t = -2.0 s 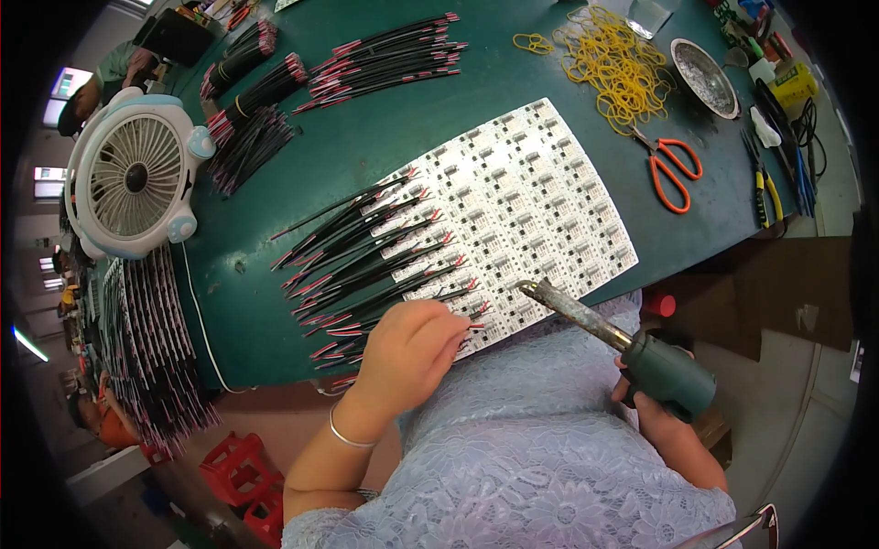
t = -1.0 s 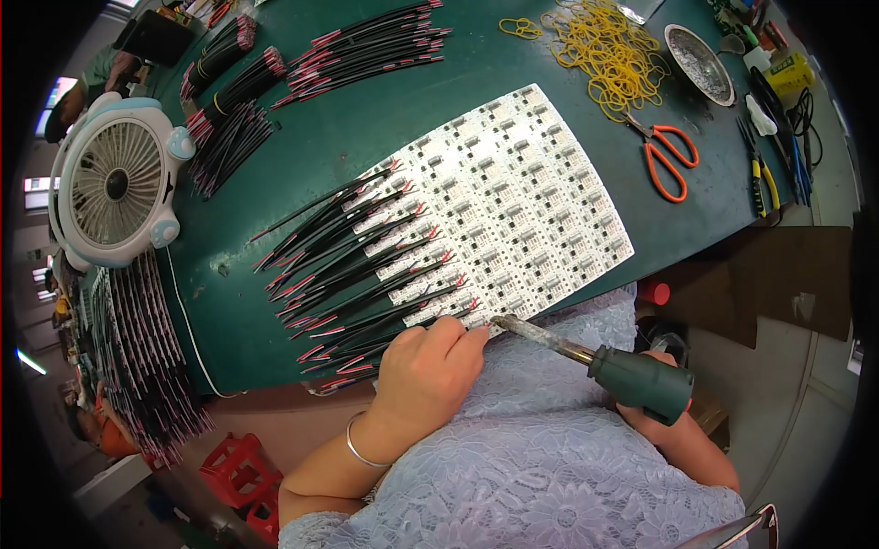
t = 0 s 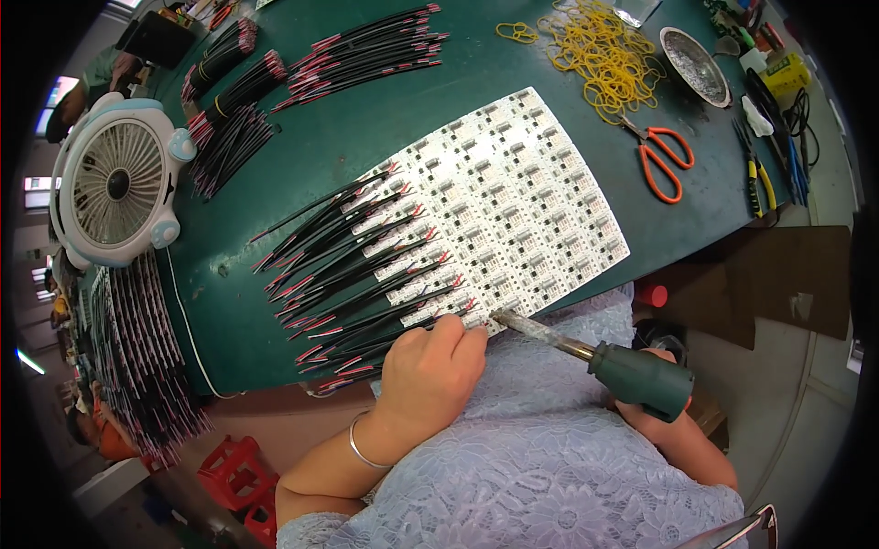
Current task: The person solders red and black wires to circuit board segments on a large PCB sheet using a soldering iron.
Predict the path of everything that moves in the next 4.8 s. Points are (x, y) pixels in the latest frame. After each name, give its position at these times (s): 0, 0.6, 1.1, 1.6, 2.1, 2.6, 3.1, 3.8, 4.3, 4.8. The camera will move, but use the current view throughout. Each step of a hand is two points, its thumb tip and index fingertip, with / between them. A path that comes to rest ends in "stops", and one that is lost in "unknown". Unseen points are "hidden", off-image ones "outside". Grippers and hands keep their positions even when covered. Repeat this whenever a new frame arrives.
green soldering gun: (610, 364) (614, 364) (610, 370) (619, 365) (607, 369) (608, 372) (650, 350) (659, 174) (663, 176) (665, 169)
handful of black wires with red and blue tips: (227, 145) (227, 145) (227, 145) (227, 145) (227, 145) (227, 145) (227, 145) (217, 152) (229, 155) (157, 167)
right hand: (612, 397)/(607, 379) (615, 399)/(609, 381) (614, 408)/(607, 392) (620, 402)/(611, 384) (611, 402)/(608, 384) (613, 405)/(607, 388) (626, 406)/(626, 366) (663, 206)/(640, 180) (667, 214)/(645, 183) (670, 208)/(647, 181)

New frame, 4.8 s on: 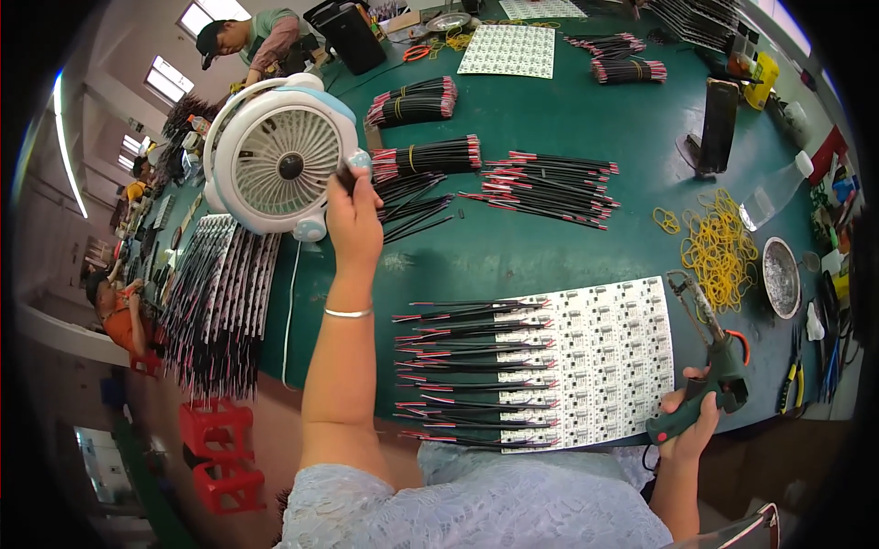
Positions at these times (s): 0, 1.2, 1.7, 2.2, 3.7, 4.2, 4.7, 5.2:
green soldering gun: (722, 362) (728, 358) (726, 360) (724, 374) (629, 363) (624, 357) (632, 360) (625, 362)
handful of black wires with red and blue tips: (349, 181) (346, 205) (411, 232) (502, 326) hidden (500, 311) stops
left hand: (377, 179)/(374, 173) (370, 187)/(370, 165) (414, 203)/(416, 204) (524, 335)/(540, 320) unknown
right hand: (713, 393)/(706, 367) (723, 387)/(714, 361) (719, 396)/(711, 368) (707, 416)/(703, 383) (624, 407)/(633, 379) (621, 405)/(630, 374) (634, 401)/(640, 371) (622, 411)/(628, 379)

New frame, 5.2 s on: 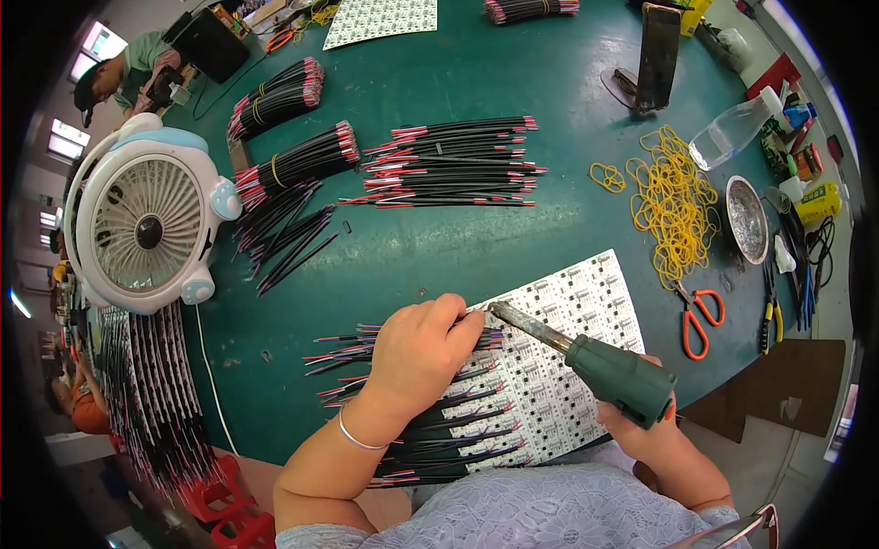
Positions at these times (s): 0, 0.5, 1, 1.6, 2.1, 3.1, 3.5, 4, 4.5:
green soldering gun: (586, 357) (648, 354) (637, 371) (599, 380) (589, 382) (592, 391) (660, 365) (677, 362) (664, 374)
handful of black wires with red and blue tips: (418, 347) (421, 348) (420, 373) (426, 372) (425, 370) (426, 370) (425, 369) (249, 328) (226, 355)
left hand: (463, 335)/(472, 319) (458, 339)/(470, 321) (457, 355)/(469, 342) (466, 355)/(480, 335) (463, 351)/(481, 335) (467, 355)/(480, 338) (463, 355)/(480, 339) (214, 297)/(220, 277) (245, 348)/(226, 323)
right hand: (595, 411)/(595, 378) (637, 406)/(640, 360) (627, 421)/(632, 375) (600, 428)/(598, 399) (595, 431)/(595, 408) (595, 437)/(594, 413) (648, 419)/(652, 370) (663, 413)/(664, 366) (651, 420)/(654, 375)

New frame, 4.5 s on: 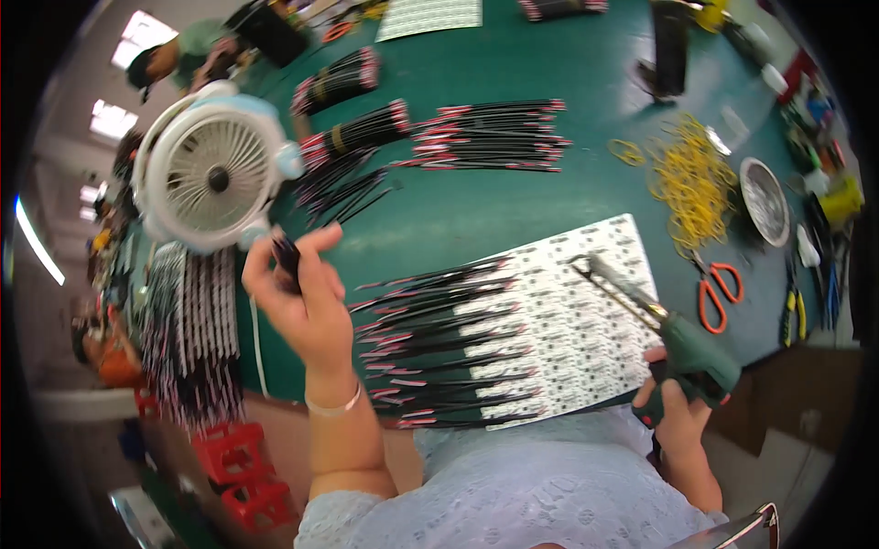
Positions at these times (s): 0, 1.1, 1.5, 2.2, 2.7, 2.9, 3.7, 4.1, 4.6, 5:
green soldering gun: (679, 338) (625, 368) (614, 371) (626, 374) (620, 376) (654, 365) (632, 392) (613, 387) (627, 388) (621, 389)
handful of black wires with red and blue tips: (288, 258) (460, 337) (461, 338) (462, 334) (463, 335) (463, 331) (462, 350) (462, 349) stops
left hand: (306, 252)/(294, 234) (492, 327)/(515, 308) (504, 322)/(512, 306) (498, 322)/(517, 307) (502, 323)/(515, 309) (499, 322)/(514, 306) (496, 338)/(518, 325) (499, 338)/(518, 325) (507, 337)/(517, 325) (496, 334)/(517, 326)
right hand: (664, 383)/(670, 340) (617, 407)/(617, 382) (619, 404)/(616, 381) (614, 416)/(613, 392) (613, 412)/(613, 388) (629, 409)/(637, 376) (623, 424)/(623, 397) (613, 425)/(611, 403) (620, 417)/(617, 399) (622, 421)/(618, 401)

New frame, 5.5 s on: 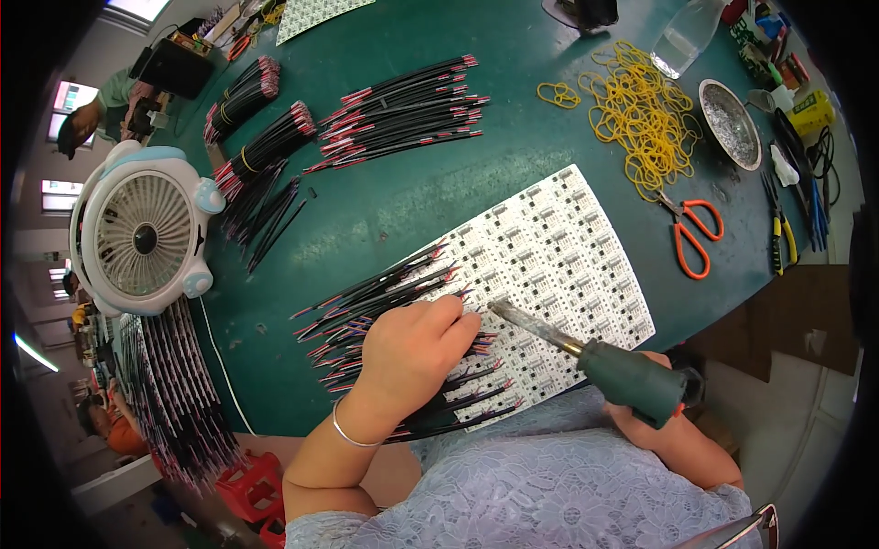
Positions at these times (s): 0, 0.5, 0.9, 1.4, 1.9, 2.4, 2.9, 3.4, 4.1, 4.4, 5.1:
green soldering gun: (599, 362) (637, 349) (609, 379) (588, 384) (609, 375) (592, 381) (638, 369) (618, 393) (598, 395) (620, 396) (616, 395)
handful of black wires with red and blue tips: (416, 351) (427, 359) (428, 379) (428, 374) (426, 370) (430, 372) (428, 384) (435, 394) (434, 390) (435, 389) (443, 389)
left hand: (457, 337)/(470, 321) (452, 354)/(456, 329) (466, 358)/(477, 338) (466, 356)/(480, 337) (459, 355)/(478, 338) (469, 358)/(482, 342) (464, 376)/(471, 351) (465, 379)/(490, 356) (470, 370)/(492, 353) (468, 372)/(490, 354) (482, 378)/(483, 375)
right hand: (602, 407)/(595, 386) (626, 393)/(626, 368) (613, 412)/(608, 391) (601, 424)/(599, 398) (614, 408)/(610, 391) (605, 421)/(598, 402) (630, 408)/(626, 380) (621, 424)/(620, 403) (610, 433)/(605, 416) (622, 424)/(617, 406) (623, 421)/(618, 406)

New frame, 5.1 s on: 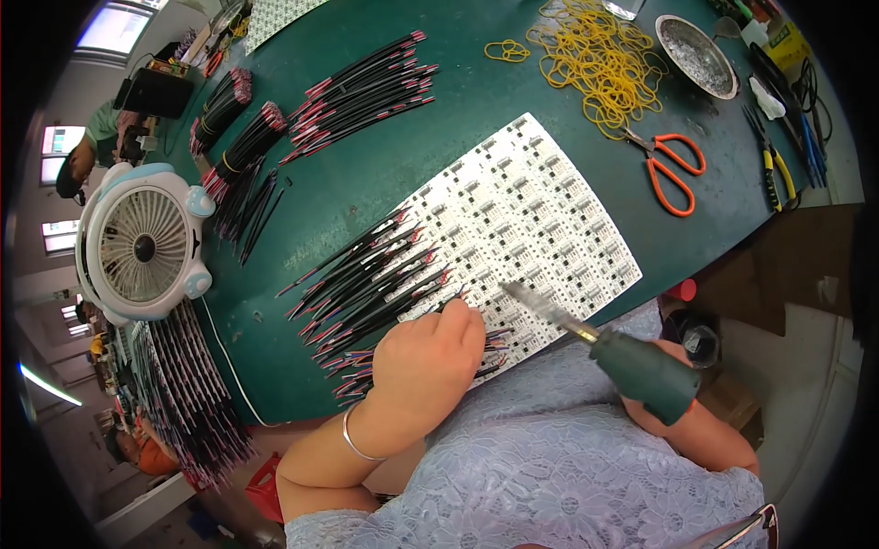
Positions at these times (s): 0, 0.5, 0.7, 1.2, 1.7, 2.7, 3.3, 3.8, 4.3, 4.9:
green soldering gun: (611, 351) (637, 344) (633, 360) (618, 363) (610, 362) (609, 364) (622, 364) (613, 366) (605, 371) (603, 366)
handful of black wires with red and blue tips: (424, 354) (428, 363) (426, 375) (429, 378) stops
left hand: (463, 341)/(463, 336) (459, 347)/(457, 333) (462, 355)/(473, 340) (465, 356)/(480, 338) (469, 353)/(485, 337) (475, 353)/(480, 336) (463, 355)/(481, 338) (470, 354)/(485, 338) stops
right hand: (622, 379)/(614, 362) (637, 382)/(631, 358) (631, 398)/(624, 376) (626, 400)/(616, 381) (621, 401)/(612, 383) (621, 401)/(614, 382) (626, 398)/(619, 383) (623, 403)/(615, 386) (619, 409)/(612, 389) (615, 403)/(609, 386)

